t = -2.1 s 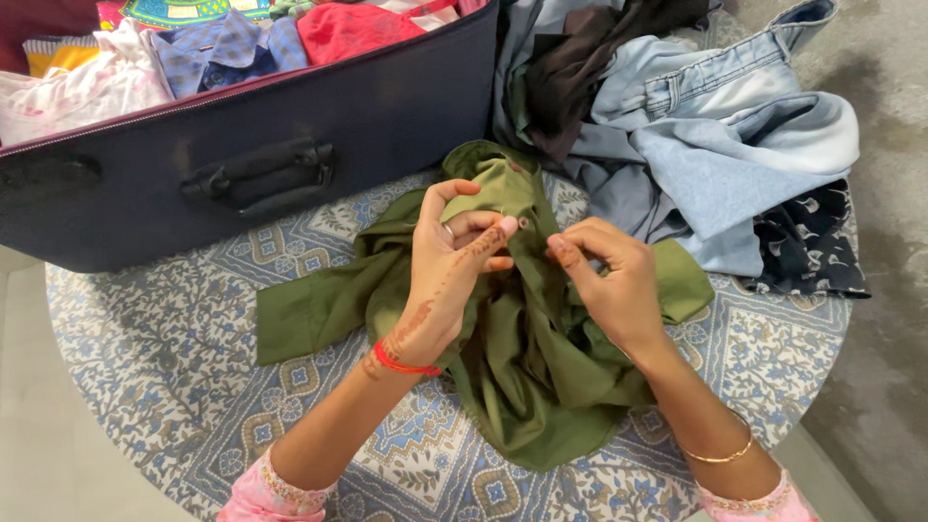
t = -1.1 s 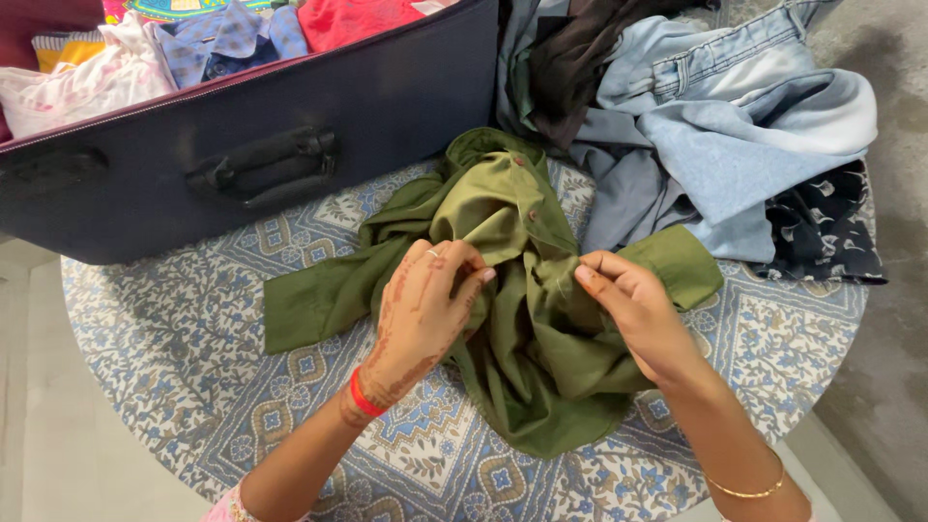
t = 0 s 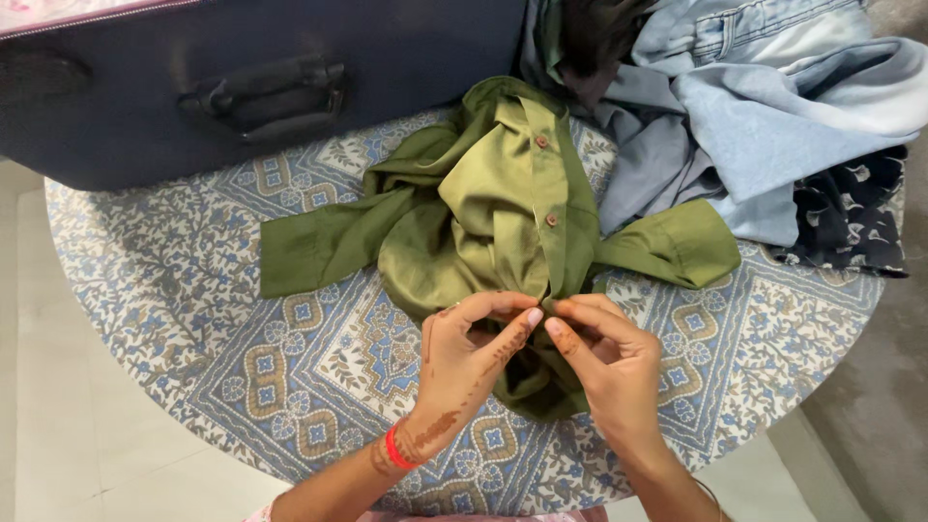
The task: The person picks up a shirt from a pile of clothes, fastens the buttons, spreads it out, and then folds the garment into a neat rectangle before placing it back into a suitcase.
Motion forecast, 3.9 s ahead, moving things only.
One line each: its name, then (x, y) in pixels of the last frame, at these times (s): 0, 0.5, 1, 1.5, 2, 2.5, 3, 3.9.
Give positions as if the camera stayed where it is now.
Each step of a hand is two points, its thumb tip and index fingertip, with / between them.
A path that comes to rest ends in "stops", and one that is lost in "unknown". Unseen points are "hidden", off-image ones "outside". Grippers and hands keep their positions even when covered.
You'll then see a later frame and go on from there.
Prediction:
left hand: (533, 317)/(531, 304) (529, 315)/(534, 304) (527, 317)/(530, 308) (523, 312)/(506, 270) (466, 319)/(467, 294) (459, 323)/(462, 293) (503, 373)/(491, 355) (547, 398)/(542, 393)
right hand: (554, 328)/(556, 307) (547, 327)/(548, 309) (541, 327)/(551, 307) (544, 324)/(551, 307) (597, 338)/(606, 322) (632, 360)/(633, 345) (595, 368)/(595, 349) (575, 404)/(582, 389)

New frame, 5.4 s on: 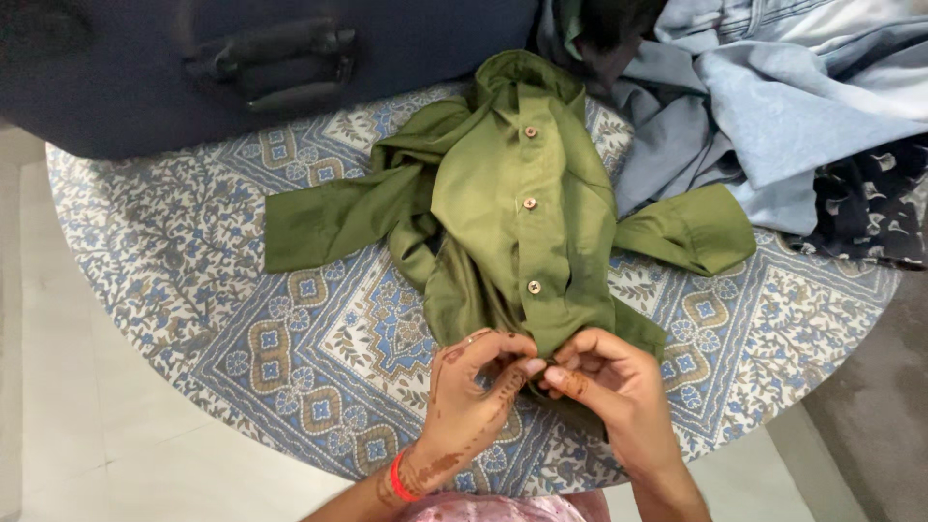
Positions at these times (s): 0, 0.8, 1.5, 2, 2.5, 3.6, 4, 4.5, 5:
olive green button-up shirt: (519, 232) (498, 262) (452, 176) (394, 159) (476, 245) (405, 265) (392, 268) (414, 256) (398, 279)
left hand: (535, 361)/(527, 353) (370, 361)/(389, 329) (435, 228)/(441, 216) (217, 165)/(246, 143) (277, 253)/(312, 241) (30, 259)/(50, 230) (328, 360)/(278, 253) (391, 302)/(362, 250) (182, 374)/(222, 348)
right hand: (553, 373)/(557, 361) (571, 131)/(569, 137) (319, 274)/(271, 226) (509, 215)/(500, 189) (684, 256)/(674, 246) (462, 218)/(400, 177) (394, 164)/(384, 184) (418, 202)/(399, 188) (502, 305)/(495, 264)

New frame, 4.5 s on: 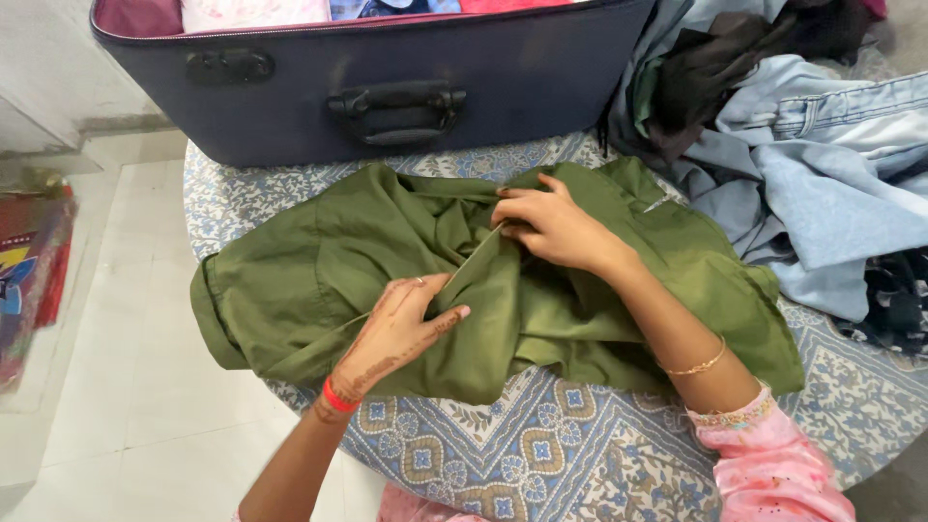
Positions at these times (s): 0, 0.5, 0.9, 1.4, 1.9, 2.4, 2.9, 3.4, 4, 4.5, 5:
olive green button-up shirt: (493, 283) (480, 298) (487, 294) (483, 296) (501, 288) (483, 285) (462, 274) (443, 115) (469, 146) (561, 148) (525, 320)
left hand: (465, 321)/(446, 271) (278, 349)/(311, 335) (233, 325)/(257, 291) (298, 302)/(276, 268) (387, 360)/(387, 316) (384, 326)/(395, 298) (382, 296)/(373, 292) (215, 79)/(216, 82) (241, 88)/(272, 45) (249, 231)/(302, 194) (341, 443)/(369, 436)
right hand: (506, 236)/(492, 222) (574, 335)/(569, 299) (643, 219)/(625, 211) (628, 385)/(608, 340) (738, 284)/(732, 272) (746, 348)/(758, 342) (692, 294)/(671, 287) (719, 61)/(712, 30) (849, 41)/(806, 53) outside (853, 466)/(845, 438)

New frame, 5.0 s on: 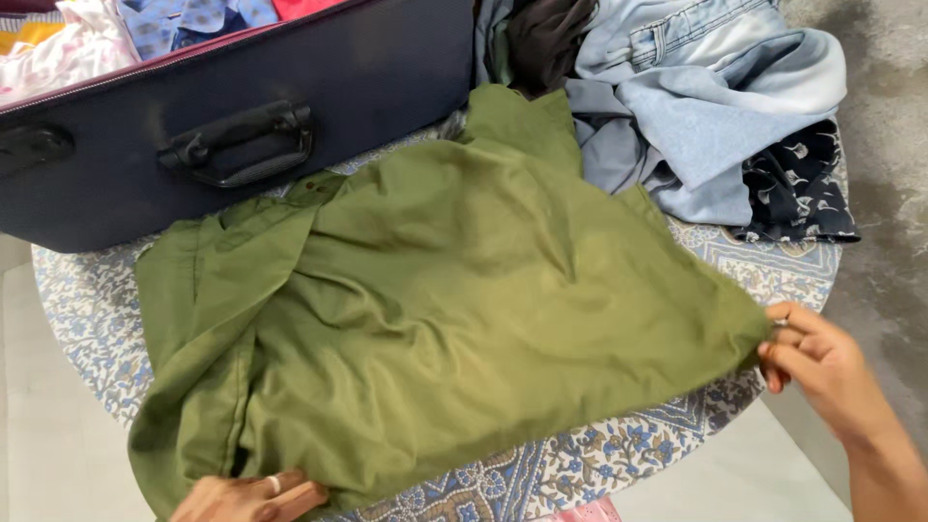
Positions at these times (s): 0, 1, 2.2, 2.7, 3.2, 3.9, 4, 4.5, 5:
olive green button-up shirt: (442, 312) (430, 306) (436, 294) (434, 299) (436, 287) (430, 291) (437, 285) (423, 283) (426, 267)
left hand: (294, 493)/(322, 475) (450, 168)/(442, 146) (411, 180)/(384, 124) (380, 244)/(369, 195) (411, 337)/(409, 281) (340, 503)/(323, 444) (316, 502)/(311, 446) (272, 514)/(274, 464) (279, 388)/(253, 359)
right hand: (759, 348)/(748, 326) (536, 173)/(517, 161) (530, 111)/(537, 55) (565, 201)/(580, 154) (507, 351)/(502, 290) (635, 419)/(608, 368) (651, 410)/(618, 368) (715, 350)/(680, 325) (682, 241)/(662, 231)

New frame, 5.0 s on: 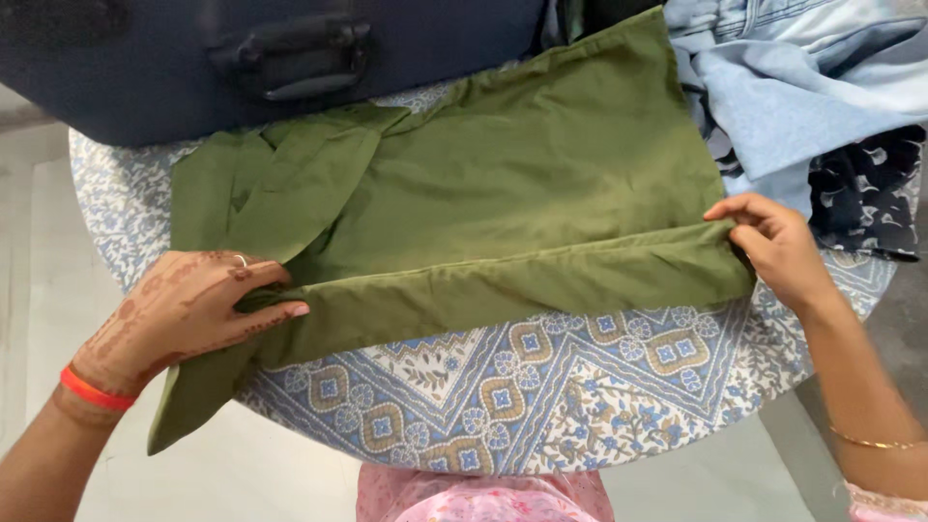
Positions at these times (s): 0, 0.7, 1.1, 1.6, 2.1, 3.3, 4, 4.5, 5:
olive green button-up shirt: (464, 218) (458, 213) (460, 216) (476, 234) (475, 238) (418, 236) (448, 228) (464, 238) (481, 243)
left hand: (304, 314)/(280, 282) (391, 388)/(416, 329) (330, 370)/(397, 307) (347, 393)/(407, 347) (345, 422)/(369, 390) (217, 376)/(222, 364) (328, 336)/(321, 294) (341, 335)/(311, 282) (330, 343)/(289, 305)
right hand: (732, 233)/(712, 220) (659, 309)/(620, 266) (690, 297)/(628, 256) (751, 311)/(694, 271) (588, 239)/(554, 217) outside outside (477, 90)/outside (707, 100)/(652, 66)

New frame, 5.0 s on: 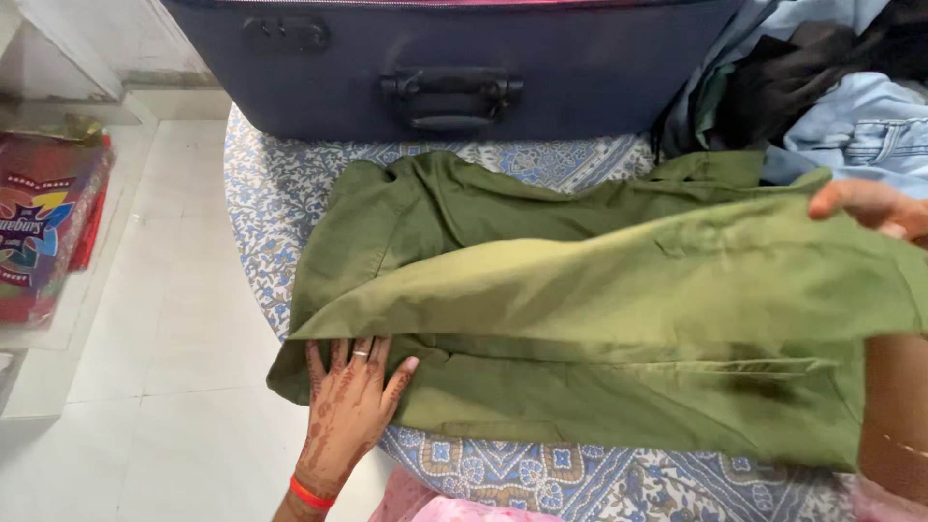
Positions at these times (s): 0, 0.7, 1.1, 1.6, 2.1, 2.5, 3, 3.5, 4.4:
left hand: (414, 366)/(386, 319) (364, 415)/(359, 372) (338, 428)/(340, 399) (326, 221)/(307, 218) (360, 258)/(357, 234) (369, 257)/(361, 208) (352, 224)/(340, 187) (302, 205)/(313, 181) (460, 251)/(461, 231)
right hand: (851, 235)/(794, 186) (790, 372)/(777, 350) (825, 369)/(813, 333) (659, 266)/(652, 244) (521, 254)/(495, 230) (508, 215)/(490, 171) (556, 103)/(534, 62) (576, 126)/(550, 35) (462, 222)/(430, 169)

